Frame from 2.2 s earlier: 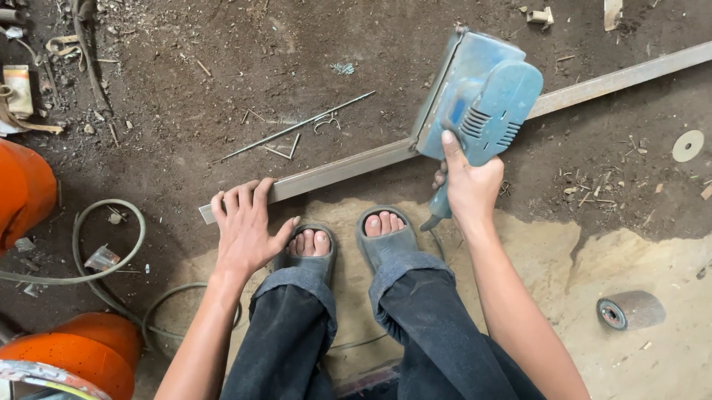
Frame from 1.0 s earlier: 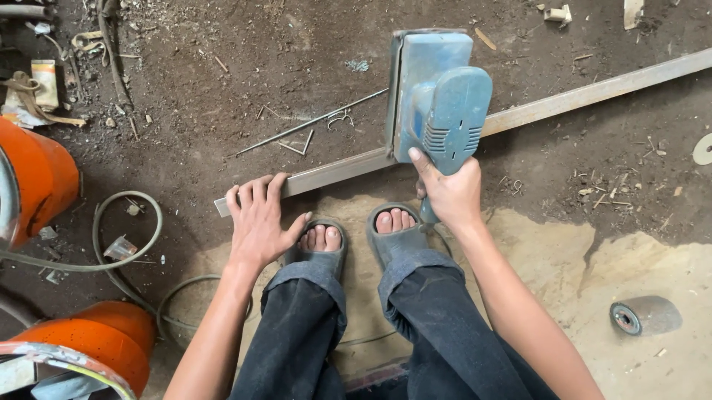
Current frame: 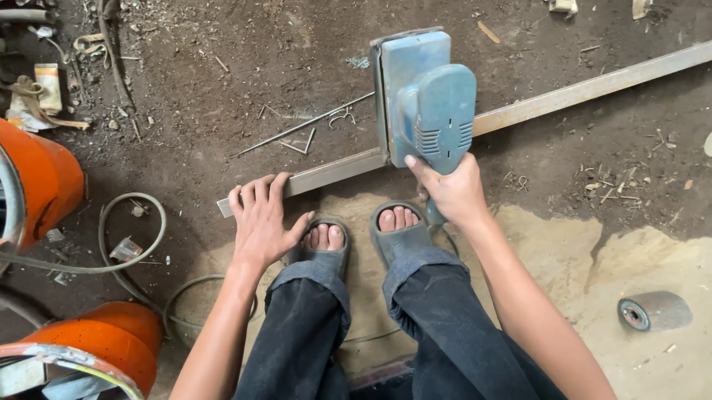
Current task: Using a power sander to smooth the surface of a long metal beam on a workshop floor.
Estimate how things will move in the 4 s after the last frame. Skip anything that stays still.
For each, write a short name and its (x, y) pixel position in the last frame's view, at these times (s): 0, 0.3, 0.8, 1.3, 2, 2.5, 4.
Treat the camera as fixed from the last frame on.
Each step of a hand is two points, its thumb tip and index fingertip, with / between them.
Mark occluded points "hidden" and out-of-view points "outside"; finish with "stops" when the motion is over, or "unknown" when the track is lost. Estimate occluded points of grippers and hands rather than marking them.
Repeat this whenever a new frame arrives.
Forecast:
blue power sander: (431, 111) (433, 116) (387, 134) (376, 152) (421, 126) (422, 143) (362, 147)
long metal beam: (489, 120) (489, 121) (460, 130) (476, 126) (483, 125) (484, 140) (434, 137)
left hand: (308, 220)/(286, 175) (309, 220)/(287, 176) (309, 219)/(286, 174) (308, 219)/(287, 174) (300, 199)/(289, 185) (304, 217)/(302, 217) (294, 190)/(288, 182)
right hand: (410, 155)/(420, 183) (410, 155)/(419, 168) (374, 170)/(382, 181) (366, 200)/(376, 198) (410, 155)/(421, 163) (412, 179)/(422, 182) (361, 188)/(367, 191)

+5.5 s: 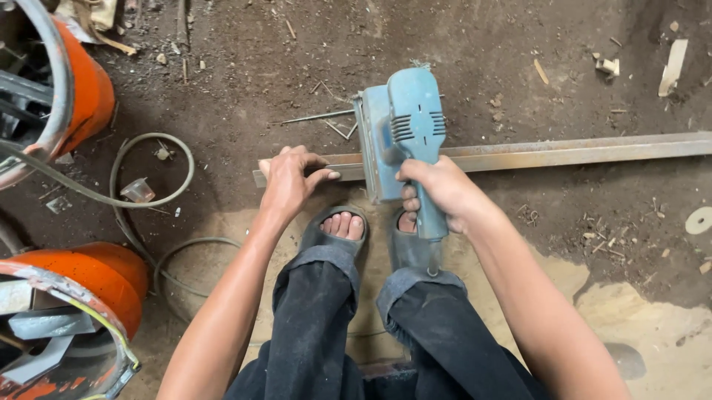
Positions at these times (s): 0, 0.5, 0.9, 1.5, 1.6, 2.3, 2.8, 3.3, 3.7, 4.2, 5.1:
blue power sander: (406, 136) (418, 126) (399, 137) (402, 119) (409, 124) (433, 140) (433, 142) (433, 140) (434, 137) (445, 133) (466, 130)
long metal beam: (484, 158) (486, 159) (477, 159) (479, 162) (478, 161) (487, 158) (490, 160) (489, 163) (492, 161) (500, 159) (520, 153)
left hand: (336, 177)/(331, 167) (335, 180)/(330, 172) (334, 178)/(329, 169) (334, 181)/(329, 174) (334, 182)/(330, 176) (335, 176)/(330, 168) (334, 182)/(330, 176) (335, 186)/(331, 182) (335, 184)/(331, 179) (335, 180)/(332, 176) (343, 194)/(325, 159)
right hand: (396, 174)/(400, 179) (404, 159)/(409, 163) (388, 176)/(393, 181) (389, 153)/(393, 157) (392, 160)/(397, 162) (420, 179)/(423, 179) (422, 178)/(424, 179) (418, 181)/(417, 183) (418, 175)/(419, 180) (426, 175)/(426, 177) (447, 165)/(448, 168)

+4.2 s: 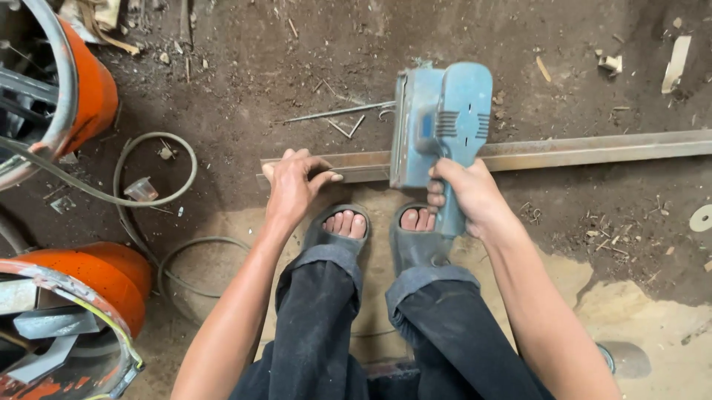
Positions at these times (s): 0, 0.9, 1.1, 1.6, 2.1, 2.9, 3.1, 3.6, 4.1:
blue power sander: (447, 130) (469, 127) (457, 147) (454, 144) (484, 125) (530, 124) (545, 133) (454, 134) (462, 133)
long metal beam: (503, 156) (522, 150) (513, 149) (509, 149) (532, 146) (449, 154) (458, 155) (515, 150) (535, 148)
left hand: (338, 178)/(335, 173) (346, 192)/(327, 157) (342, 176)/(317, 162) (342, 173)/(314, 161) (342, 175)/(313, 163) (343, 174)/(314, 163) (346, 176)/(312, 166) (339, 177)/(310, 166) (340, 179)/(308, 167)
right hand: (428, 172)/(428, 175) (450, 162)/(450, 165) (442, 190)/(446, 193) (439, 182)/(442, 184) (464, 158)/(464, 163) (514, 160)/(517, 161) (528, 162)/(532, 169) (436, 172)/(437, 178) (451, 171)/(453, 179)

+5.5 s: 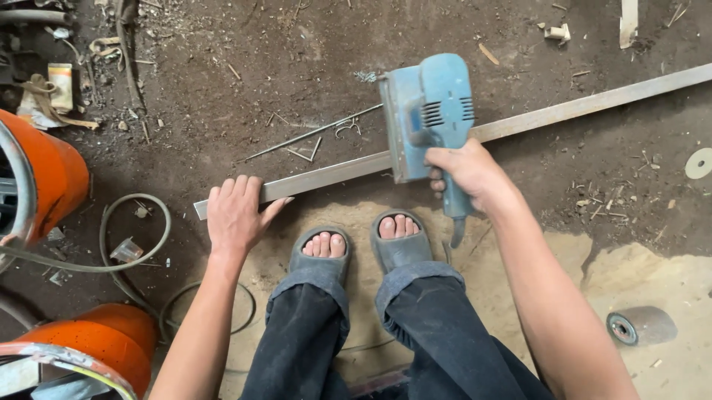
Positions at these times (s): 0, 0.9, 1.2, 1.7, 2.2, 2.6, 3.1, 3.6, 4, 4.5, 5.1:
blue power sander: (432, 120) (434, 125) (442, 132) (448, 144) (430, 142) (393, 145) (459, 130) (468, 129) (429, 135) (469, 128) (484, 125)
long metal beam: (489, 131) (493, 131) (496, 139) (504, 141) (486, 146) (468, 153) (512, 141) (519, 139) (482, 150) (520, 138) (404, 171)
left hand: (285, 200)/(256, 188) (334, 191)/(313, 177) (334, 205)/(313, 192) (330, 209)/(311, 194) (324, 208)/(311, 188) stops
right hand: (418, 153)/(425, 160) (418, 158)/(428, 163) (429, 172)/(438, 175) (451, 186)/(455, 192) (424, 182)/(431, 187) (387, 190)/(399, 195) (442, 169)/(449, 174) (449, 168)/(455, 173) (423, 176)/(426, 181) (446, 163)/(448, 171) (457, 159)/(461, 165)

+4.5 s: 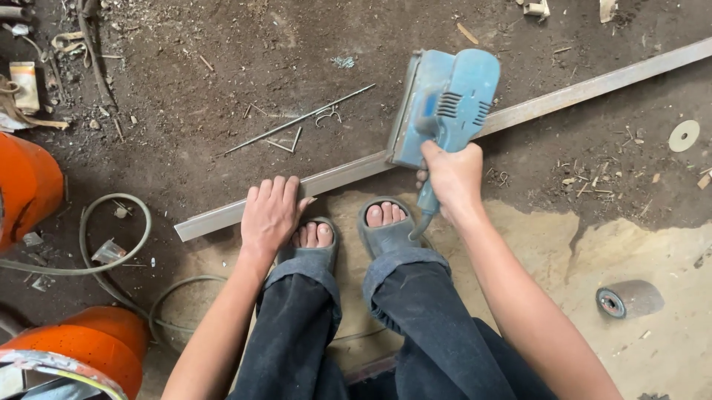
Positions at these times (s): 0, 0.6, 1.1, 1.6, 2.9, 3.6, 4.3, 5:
blue power sander: (447, 111) (462, 107) (430, 114) (460, 110) (325, 136) (397, 119) (482, 111) (476, 123)
long metal beam: (501, 119) (387, 159) (482, 126) (384, 159) (408, 152) (458, 133) (415, 151) (410, 152)
left hand: (310, 198)/(293, 179) (309, 197)/(294, 179) (310, 196)/(295, 179) (311, 196)/(296, 179) (228, 188)/(216, 181) (226, 195)/(223, 187) stops
right hand: (426, 147)/(429, 156) (437, 143)/(442, 149) (411, 161)/(415, 163) (433, 156)/(431, 162) (329, 181)/(335, 185) (391, 161)/(395, 169) (467, 152)/(473, 150) (471, 170)/(474, 170)

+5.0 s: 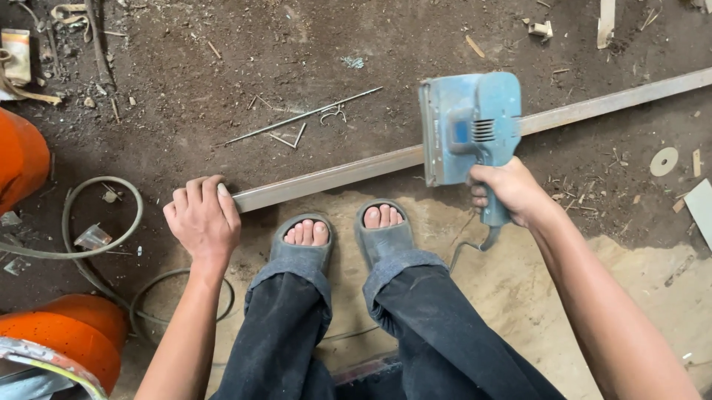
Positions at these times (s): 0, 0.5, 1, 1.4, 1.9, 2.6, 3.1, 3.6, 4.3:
blue power sander: (476, 133) (458, 137) (474, 180) (481, 200) (472, 171) (468, 184) (463, 148) (488, 187) (465, 138)
long metal beam: (411, 157) (400, 159) (407, 158) (414, 156) (405, 158) (400, 160) (397, 160) (413, 157) (399, 161)
right hand: (468, 179)/(471, 179) (454, 183)/(454, 187) (472, 227)/(474, 229) (484, 250)/(485, 251) (465, 219)/(468, 217) (469, 234)/(471, 233) (459, 195)/(459, 194) (486, 237)/(488, 235) (460, 186)/(461, 186)

